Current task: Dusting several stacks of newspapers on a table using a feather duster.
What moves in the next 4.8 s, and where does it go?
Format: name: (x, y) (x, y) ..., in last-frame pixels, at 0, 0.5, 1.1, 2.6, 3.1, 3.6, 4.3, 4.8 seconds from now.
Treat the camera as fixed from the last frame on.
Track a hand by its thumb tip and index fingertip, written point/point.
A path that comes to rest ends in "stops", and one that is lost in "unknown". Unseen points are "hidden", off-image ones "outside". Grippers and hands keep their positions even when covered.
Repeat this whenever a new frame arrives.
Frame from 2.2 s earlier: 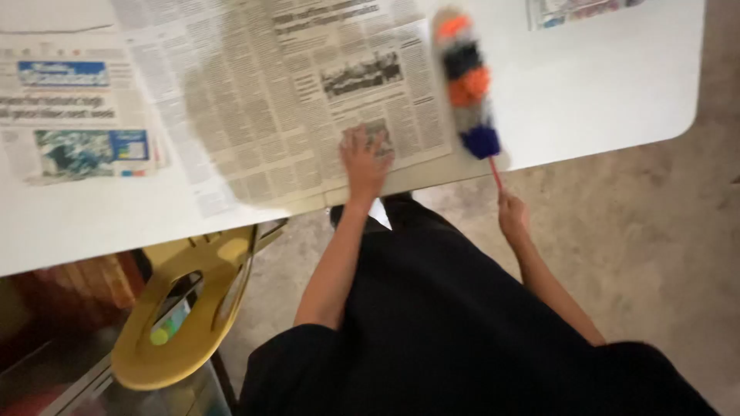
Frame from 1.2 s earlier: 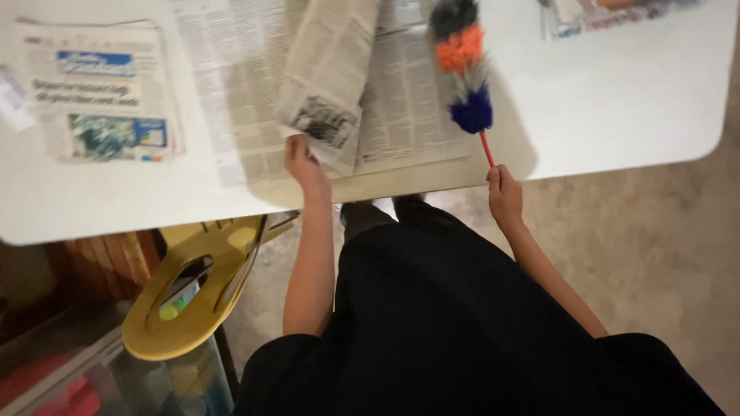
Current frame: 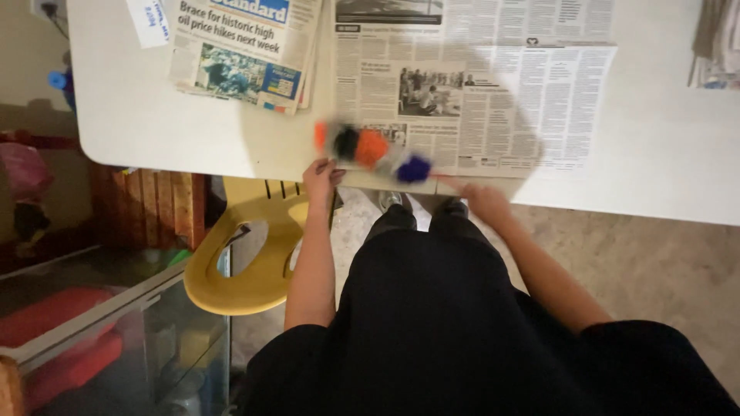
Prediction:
multicolored feather duster: (379, 154) outside (585, 18) (625, 119) (678, 99) (666, 48) (521, 80) (386, 113)
open broadsheet newspaper: (465, 75) (463, 55) (454, 62) (484, 48) (496, 54) (481, 52) (460, 57) (462, 59)
left hand: (331, 160)/(331, 160) (328, 159)/(329, 158) (321, 166)/(322, 165) (562, 174)/(558, 164) (549, 144)/(543, 141) (436, 121)/(430, 110) (333, 157)/(331, 155) (330, 158)/(333, 157)
right hand: (465, 187)/(469, 187) (446, 78)/(450, 97) (531, 89)/(523, 107) (620, 216)/(612, 232) (649, 203)/(630, 217) (628, 168)/(618, 164) (521, 186)/(512, 189) (462, 180)/(464, 177)

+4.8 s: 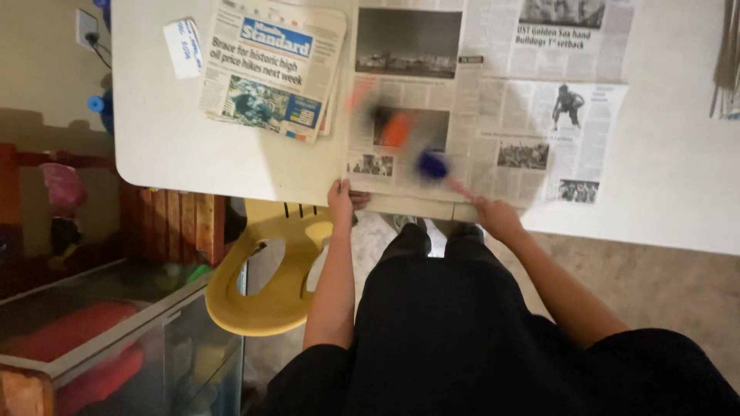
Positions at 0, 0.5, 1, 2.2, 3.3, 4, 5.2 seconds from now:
multicolored feather duster: (402, 136) (471, 8) (523, 66) (656, 154) (677, 105) (537, 129) (386, 161)
open broadsheet newspaper: (480, 87) (489, 86) (482, 89) (494, 77) (472, 88) (476, 102) (473, 101)
left hand: (346, 179)/(349, 178) (346, 180)/(352, 180) (349, 182)/(353, 190) (571, 210)/(572, 193) (549, 180)/(548, 175) (365, 179)/(361, 168) (340, 181)/(341, 185)
right hand: (477, 205)/(479, 202) (485, 95)/(484, 104) (550, 163)/(554, 164) (651, 255)/(638, 270) (641, 212)/(623, 227) (560, 220)/(556, 229) (474, 197)/(474, 201)

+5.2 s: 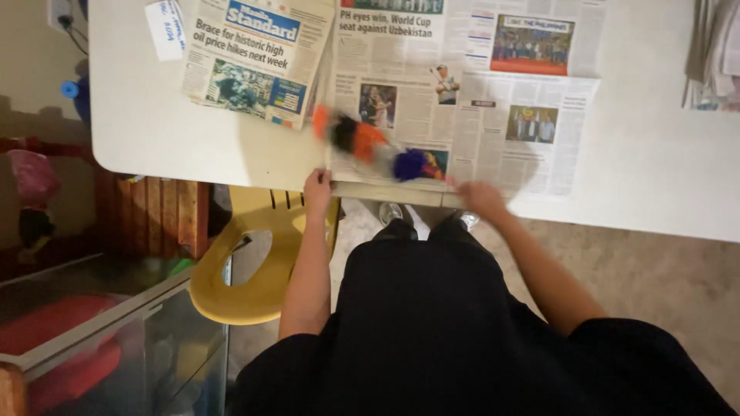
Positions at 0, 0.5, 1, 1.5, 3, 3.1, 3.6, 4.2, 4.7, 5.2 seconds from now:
multicolored feather duster: (373, 147) (480, 11) (455, 51) (509, 135) (656, 113) (642, 106) (560, 115) (545, 118) (490, 112) (373, 166)
open broadsheet newspaper: (460, 83) (459, 79) (455, 79) (449, 72) (474, 78) (475, 85) (477, 77) (483, 77) (485, 82) (472, 79)
left hand: (327, 168)/(328, 173) (325, 172)/(327, 173) (320, 173)/(323, 172) (321, 172)/(312, 169) (527, 157)/(526, 150) (489, 149)/(484, 137) (350, 180)/(352, 175) (365, 185)/(359, 181) (351, 177)/(352, 180) (343, 179)/(346, 182)
right hand: (464, 181)/(464, 185) (456, 78)/(456, 93) (512, 124)/(516, 133) (550, 219)/(551, 220) (640, 217)/(627, 235) (632, 212)/(622, 234) (575, 207)/(570, 224) (559, 216)/(556, 216) (505, 208)/(501, 208) (468, 201)/(467, 192)

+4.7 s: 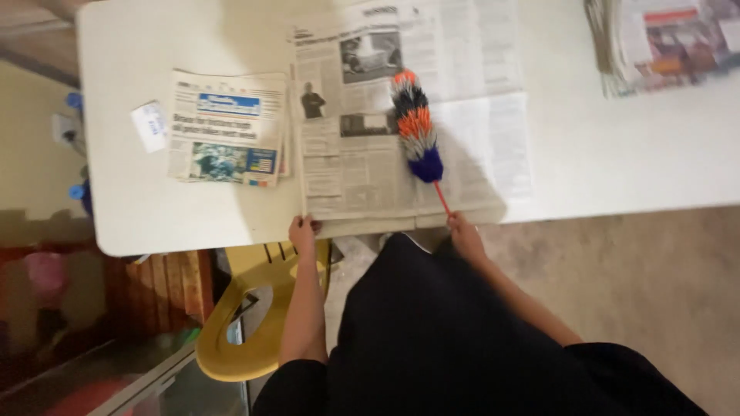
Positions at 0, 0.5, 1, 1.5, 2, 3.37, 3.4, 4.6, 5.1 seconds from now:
multicolored feather duster: (417, 132) (328, 200) (402, 31) (400, 90) (422, 198) (533, 110) (533, 109) (518, 68) (554, 51)
open broadsheet newspaper: (410, 106) (398, 107) (408, 106) (400, 106) (408, 102) (401, 99) (401, 99) (426, 103) (424, 102)
left hand: (309, 214)/(311, 217) (301, 217)/(306, 219) (306, 218)/(304, 216) (306, 215)/(298, 214) (375, 197)/(364, 192) (503, 186)/(499, 185) (504, 186)/(498, 185) (535, 185)/(532, 172) (411, 153)/(415, 156)
right hand: (451, 217)/(450, 216) (422, 216)/(421, 208) (409, 123)/(411, 131) (475, 144)/(482, 154) (505, 240)/(507, 244) (556, 203)/(550, 211) (556, 202)/(550, 210) (530, 157)/(533, 160) (546, 159)/(540, 177)

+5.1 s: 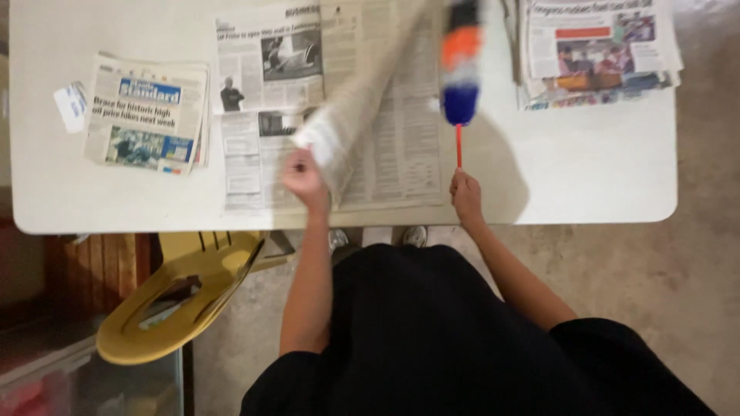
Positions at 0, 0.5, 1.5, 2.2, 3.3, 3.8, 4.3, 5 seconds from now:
multicolored feather duster: (461, 64) (423, 123) (282, 153) (331, 56) (435, 164) (451, 138) (445, 124) (450, 113)
open broadsheet newspaper: (330, 104) (327, 106) (321, 113) (322, 117) (322, 123) (318, 121) (316, 126) (333, 129)
left hand: (310, 151)/(314, 155) (221, 213)/(217, 217) (222, 221)/(230, 223) (224, 220)/(233, 224) (326, 204)/(326, 202) (418, 233)/(419, 217) (421, 224)/(418, 222) (425, 226)/(430, 217)
right hand: (459, 169)/(456, 187) (444, 206)/(443, 214) (353, 215)/(349, 211) (364, 145)/(371, 145) (459, 251)/(461, 255) (473, 227)/(475, 244) (467, 218)/(465, 228) (437, 207)/(449, 223)

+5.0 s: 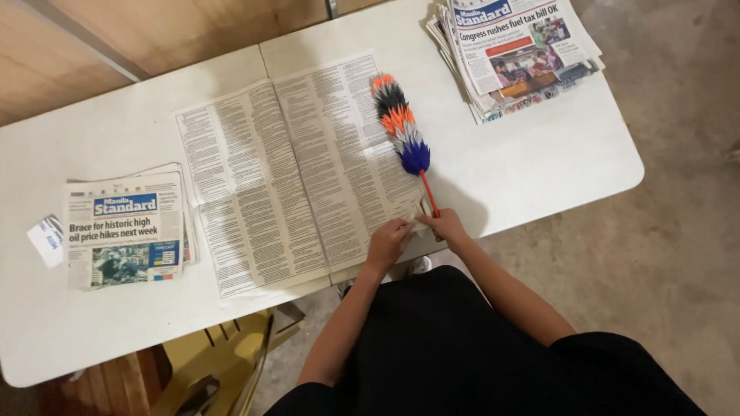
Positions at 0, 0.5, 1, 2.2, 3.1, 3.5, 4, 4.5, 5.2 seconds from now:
multicolored feather duster: (402, 129) (414, 111) (372, 164) (232, 189) (415, 136) (399, 178) (433, 156) (401, 161) (391, 158)
open broadsheet newspaper: (301, 171) (300, 176) (296, 168) (288, 174) (293, 182) (291, 173) (289, 170) (289, 170) (281, 171)
left hand: (412, 235)/(413, 224) (330, 209)/(328, 214) (234, 279)/(235, 288) (227, 294)/(231, 300) (226, 301)/(222, 302) (220, 297)/(214, 298) (334, 253)/(331, 248) (390, 238)/(387, 230) (383, 236)/(380, 234)
right hand: (417, 215)/(432, 227) (442, 208)/(436, 215) (428, 224)/(428, 230) (321, 202)/(327, 204) (419, 218)/(423, 225) (436, 254)/(438, 256) (460, 237)/(464, 246) (455, 235)/(460, 246) (442, 231)/(451, 235)

